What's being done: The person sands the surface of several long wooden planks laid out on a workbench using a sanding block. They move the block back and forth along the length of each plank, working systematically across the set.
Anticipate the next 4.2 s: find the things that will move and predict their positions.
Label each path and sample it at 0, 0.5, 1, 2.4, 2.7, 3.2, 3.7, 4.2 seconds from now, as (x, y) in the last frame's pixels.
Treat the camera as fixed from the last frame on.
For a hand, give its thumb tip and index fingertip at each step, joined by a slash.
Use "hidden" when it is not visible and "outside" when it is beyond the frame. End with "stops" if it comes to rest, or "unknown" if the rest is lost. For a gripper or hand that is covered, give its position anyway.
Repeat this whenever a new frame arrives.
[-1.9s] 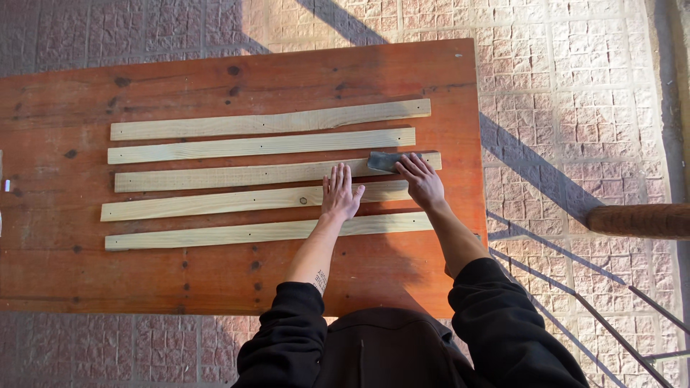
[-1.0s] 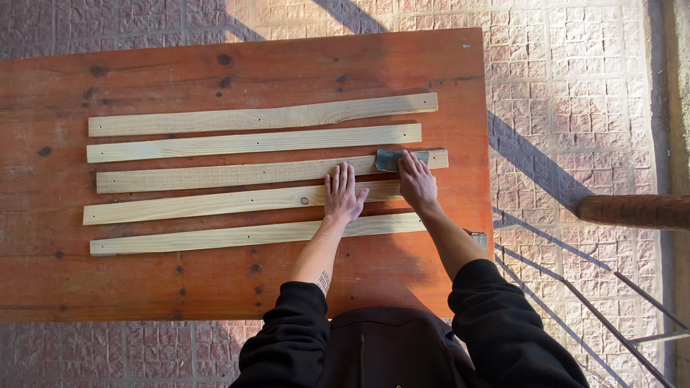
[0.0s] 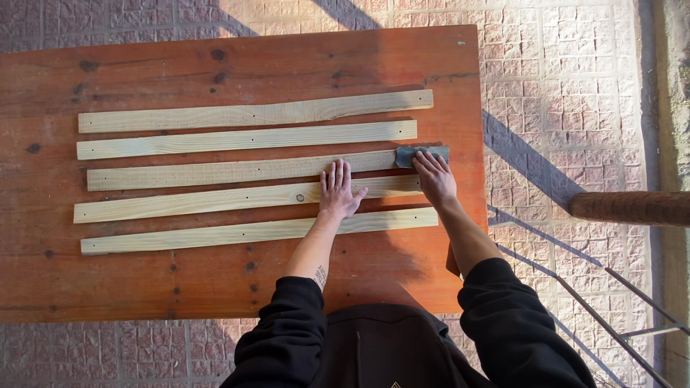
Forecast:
dark gray sanding pad: (422, 156) (377, 163) (413, 157) (416, 157) (415, 156) (409, 156) (384, 161) (426, 157)
right hand: (420, 169)/(413, 159) (374, 174)/(368, 167) (407, 169)/(403, 160) (411, 170)/(407, 160) (409, 168)/(406, 159) (404, 169)/(400, 159) (380, 173)/(375, 165) (423, 171)/(419, 162)

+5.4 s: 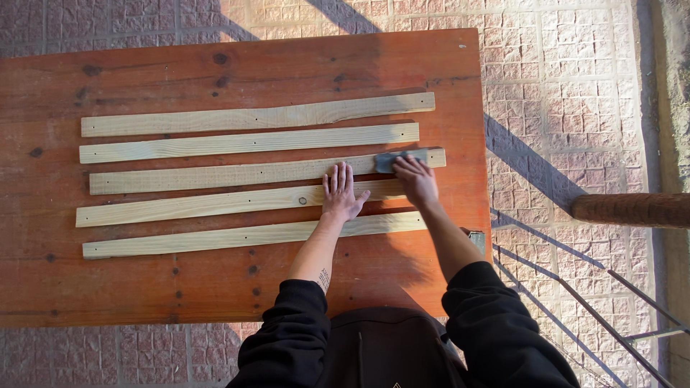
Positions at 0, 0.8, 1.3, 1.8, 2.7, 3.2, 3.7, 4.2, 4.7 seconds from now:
dark gray sanding pad: (401, 162) (416, 159) (399, 182) (405, 200) (317, 211) (268, 221) (259, 222) (214, 224) (141, 231)
left hand: (370, 191)/(350, 167) (369, 190)/(349, 166) (371, 206)/(358, 179) (373, 235)/(362, 203) (291, 246)/(281, 210) (249, 256)/(238, 218) (234, 256)/(221, 220) (178, 253)/(163, 218) (91, 259)/(81, 228)
right hand: (396, 172)/(391, 164) (414, 171)/(407, 166) (402, 192)/(392, 186) (409, 213)/(398, 207) (322, 221)/(311, 215) (272, 231)/(262, 225) (264, 234)/(254, 228) (221, 233)/(210, 228) (149, 240)/(137, 233)

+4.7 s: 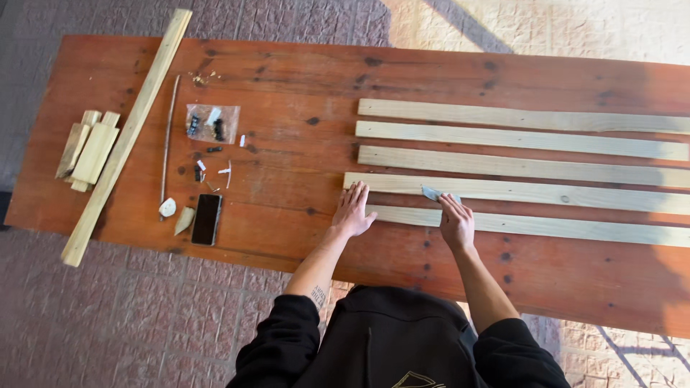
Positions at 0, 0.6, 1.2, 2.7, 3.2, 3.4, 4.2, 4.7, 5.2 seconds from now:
dark gray sanding pad: (441, 196) (411, 186) (402, 180) (405, 181) (389, 183) (408, 183) (403, 183) (383, 184) (417, 182)
left hand: (376, 215)/(367, 187) (363, 206)/(350, 183) (370, 203)/(356, 181) (372, 202)/(356, 180) (362, 212)/(355, 181) (370, 210)/(355, 180) stops
right hand: (445, 206)/(438, 197) (412, 197)/(406, 189) (397, 189)/(394, 179) (385, 195)/(394, 178) (369, 198)/(377, 179) (388, 198)/(396, 178) (383, 199)/(391, 178) (361, 200)/(371, 180) (396, 197)/(405, 179)

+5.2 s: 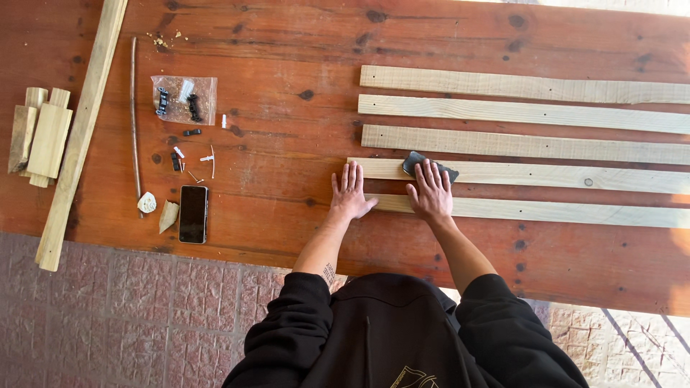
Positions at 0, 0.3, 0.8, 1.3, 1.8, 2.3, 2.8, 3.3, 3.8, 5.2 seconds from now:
dark gray sanding pad: (430, 168) (397, 172) (420, 174) (393, 172) (429, 173) (415, 170) (403, 171) (432, 170) (395, 170) (503, 183)
left hand: (375, 202)/(360, 167) (371, 204)/(360, 167) (375, 202)/(359, 167) (370, 203)/(359, 168) (377, 201)/(359, 168) (376, 200)/(359, 168) (374, 202)/(359, 168) (377, 200)/(359, 168) (374, 201)/(358, 168) (448, 204)/(438, 168)
right hand: (407, 185)/(416, 164) (374, 189)/(382, 167) (399, 189)/(406, 169) (373, 189)/(379, 169) (404, 187)/(414, 167) (393, 185)/(402, 166) (379, 183)/(388, 164) (411, 182)/(420, 163) (384, 184)/(381, 167) (497, 194)/(492, 179)

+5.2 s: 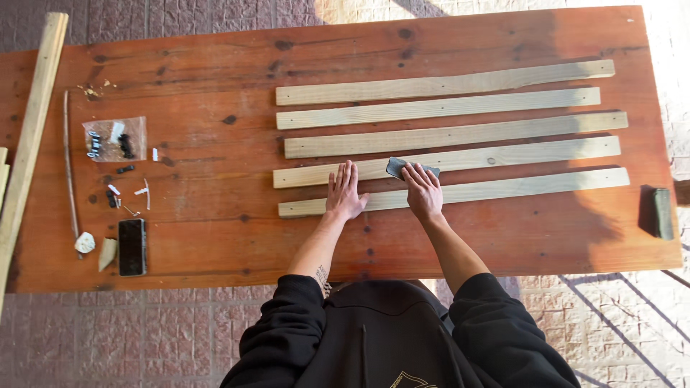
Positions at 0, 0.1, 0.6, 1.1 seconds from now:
dark gray sanding pad: (413, 170) (423, 170) (435, 163) (431, 164)
left hand: (369, 197)/(355, 166) (377, 197)/(363, 166) (385, 192)/(365, 165) (385, 193)/(365, 168)
right hand: (410, 181)/(402, 169) (420, 180)/(412, 168) (433, 177)/(425, 161) (410, 180)/(420, 162)

